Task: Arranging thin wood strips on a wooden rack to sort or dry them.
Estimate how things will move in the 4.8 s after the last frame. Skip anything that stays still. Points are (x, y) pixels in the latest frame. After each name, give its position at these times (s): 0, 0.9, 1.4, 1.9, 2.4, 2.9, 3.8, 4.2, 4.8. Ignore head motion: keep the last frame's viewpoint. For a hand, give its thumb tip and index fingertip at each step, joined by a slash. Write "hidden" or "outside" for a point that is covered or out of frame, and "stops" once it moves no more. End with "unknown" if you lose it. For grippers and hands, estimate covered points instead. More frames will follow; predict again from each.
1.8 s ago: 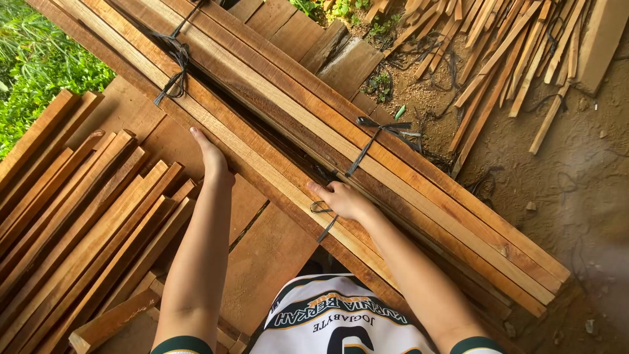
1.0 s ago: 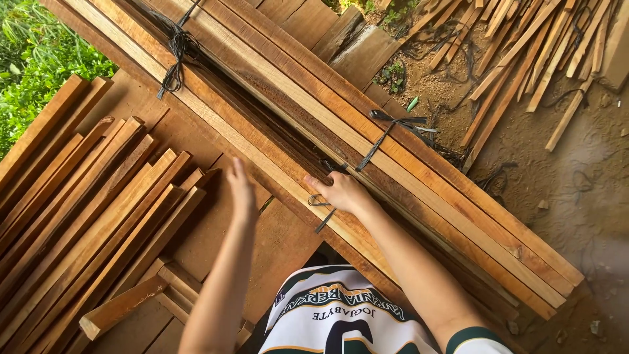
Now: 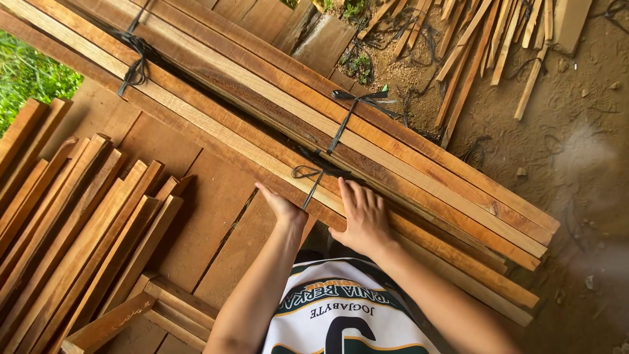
tied bundle of wood strips: (218, 131) (217, 130) (228, 117) (229, 120) (225, 120) (222, 109) (229, 103) (228, 118) (252, 191)
left hand: (253, 179)/(275, 173) (253, 176)/(274, 174) (262, 172)/(280, 167) (262, 169)/(280, 165) (267, 166)/(284, 165) (282, 156)/(287, 162) (283, 155)/(289, 164) (271, 172)/(272, 172) (242, 269)/(237, 252)
right hand: (334, 229)/(340, 177) (341, 222)/(345, 166) (335, 217)/(346, 165) (333, 209)/(347, 161) (330, 201)/(347, 154) (326, 194)/(344, 149) (327, 193)/(348, 146) (329, 197)/(350, 150) (329, 269)/(333, 240)

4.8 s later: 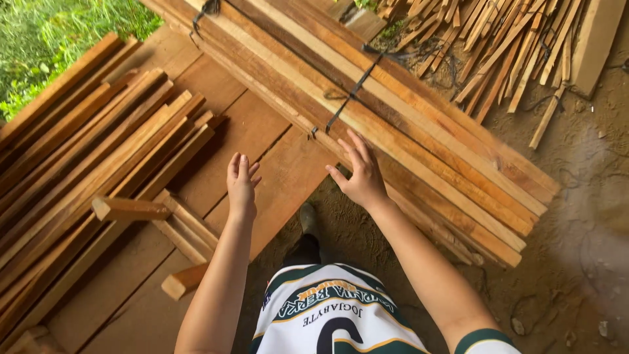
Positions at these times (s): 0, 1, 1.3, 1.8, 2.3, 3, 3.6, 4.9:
thin wood strip with bark edge: (79, 231) (79, 231) (79, 231) (79, 231) (79, 231) (195, 252) (159, 290) (217, 282)
left hand: (244, 158)/(238, 155) (84, 327)/(81, 320) (120, 309)/(116, 308) (116, 312)/(116, 312) (135, 299)/(122, 301) (183, 275)/(175, 272) (124, 330)/(111, 321) (219, 289)/(211, 283)
right hand: (327, 166)/(338, 139) (185, 249)/(176, 224) (193, 242)/(195, 209) (206, 242)/(208, 218) (204, 255)/(201, 236) (218, 225)/(207, 218) (129, 320)/(151, 288) (224, 278)/(227, 262)

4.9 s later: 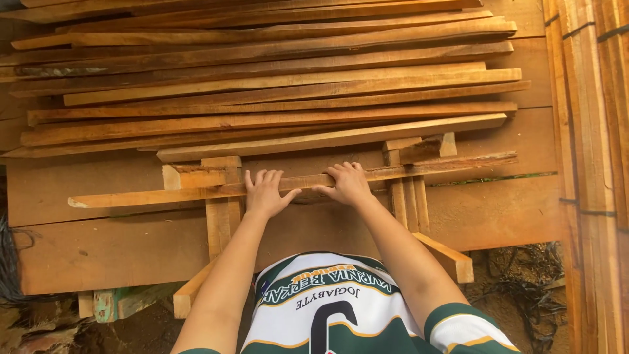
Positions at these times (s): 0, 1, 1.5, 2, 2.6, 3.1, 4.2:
thin wood strip with bark edge: (298, 182) (305, 234) (310, 229) (311, 227) (309, 230) (308, 233) (304, 235)
left hand: (296, 191)/(281, 174) (298, 242)/(291, 229) (298, 238)/(289, 228) (294, 238)/(295, 222) (297, 236)/(291, 224) (299, 242)/(290, 226) (300, 244)/(292, 228)
right hand: (317, 188)/(326, 175) (326, 238)/(334, 227) (330, 234)/(338, 221) (323, 235)/(331, 219) (320, 238)/(337, 228) (321, 239)/(335, 227) (322, 239)/(331, 225)

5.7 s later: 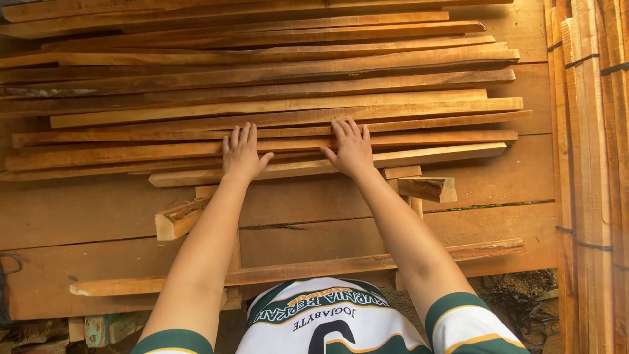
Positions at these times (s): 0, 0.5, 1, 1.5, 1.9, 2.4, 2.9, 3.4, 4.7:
thin wood strip with dark patches: (278, 133) (281, 141) (293, 200) (298, 237) (300, 217) (306, 260) (308, 265) (311, 258) (307, 213)
left hand: (270, 154)/(253, 127) (263, 153)/(258, 135) (269, 196)/(269, 171) (286, 238)/(286, 217) (287, 219)/(284, 202) (290, 259)/(286, 242) (295, 271)/(287, 250) (295, 272)/(286, 245) (285, 222)/(285, 209)
right hand: (323, 149)/(333, 122) (328, 153)/(331, 134) (333, 194)/(337, 168) (338, 236)/(339, 214) (329, 219)/(328, 201) (330, 250)/(335, 241) (324, 264)/(339, 252) (327, 255)/(337, 244) (324, 217)/(326, 202)

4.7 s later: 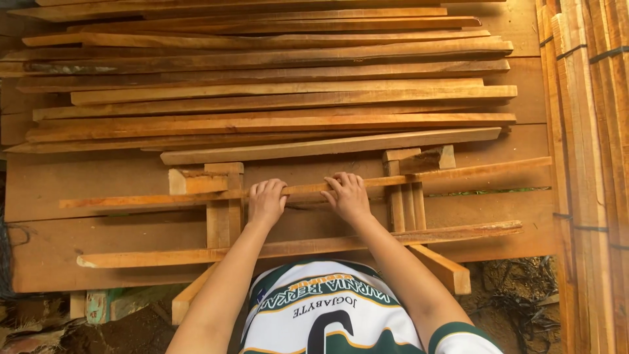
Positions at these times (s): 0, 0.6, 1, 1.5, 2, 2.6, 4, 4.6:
reddish-orange wood strip: (273, 124) (283, 125) (299, 129) (307, 224) (310, 222) (309, 234) (308, 237) (305, 241)
left hand: (285, 199)/(285, 187) (279, 145)/(267, 119) (276, 142)/(278, 121) (297, 237)/(297, 217) (305, 239)/(298, 214) (306, 257)/(295, 229) (294, 261)/(296, 230) (300, 264)/(297, 232)
right hand: (323, 193)/(326, 179) (322, 140)/(332, 114) (320, 143)/(330, 117) (319, 237)/(326, 217) (322, 225)/(324, 214) (320, 244)/(331, 229) (328, 259)/(335, 232) (319, 258)/(325, 231)

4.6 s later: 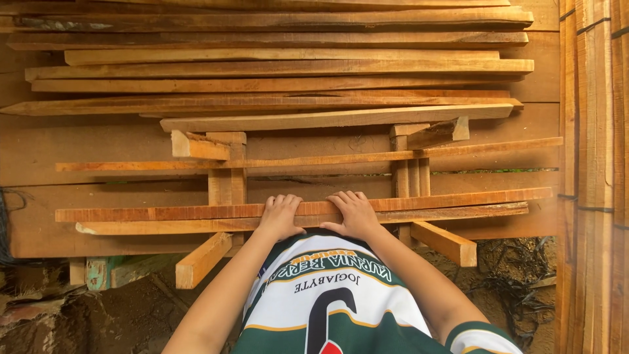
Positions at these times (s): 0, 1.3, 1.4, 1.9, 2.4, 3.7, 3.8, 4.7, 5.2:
light tan wood strip: (282, 68) (295, 87) (305, 85) (319, 131) (316, 193) (310, 198) (311, 198) (308, 189) (308, 186)
left hand: (302, 232)/(301, 201) (271, 98)/(262, 74) (268, 94)/(265, 74) (297, 144)/(296, 117) (300, 206)/(299, 189) (314, 235)/(302, 192) (300, 234)/(303, 192) (298, 234)/(299, 204) (291, 235)/(293, 206)
right hand: (323, 225)/(328, 198) (344, 92)/(350, 77) (349, 93)/(356, 74) (340, 152)/(354, 128) (323, 205)/(333, 191) (322, 203)/(331, 189) (322, 204)/(331, 190) (320, 201)/(325, 183) (347, 235)/(346, 204)

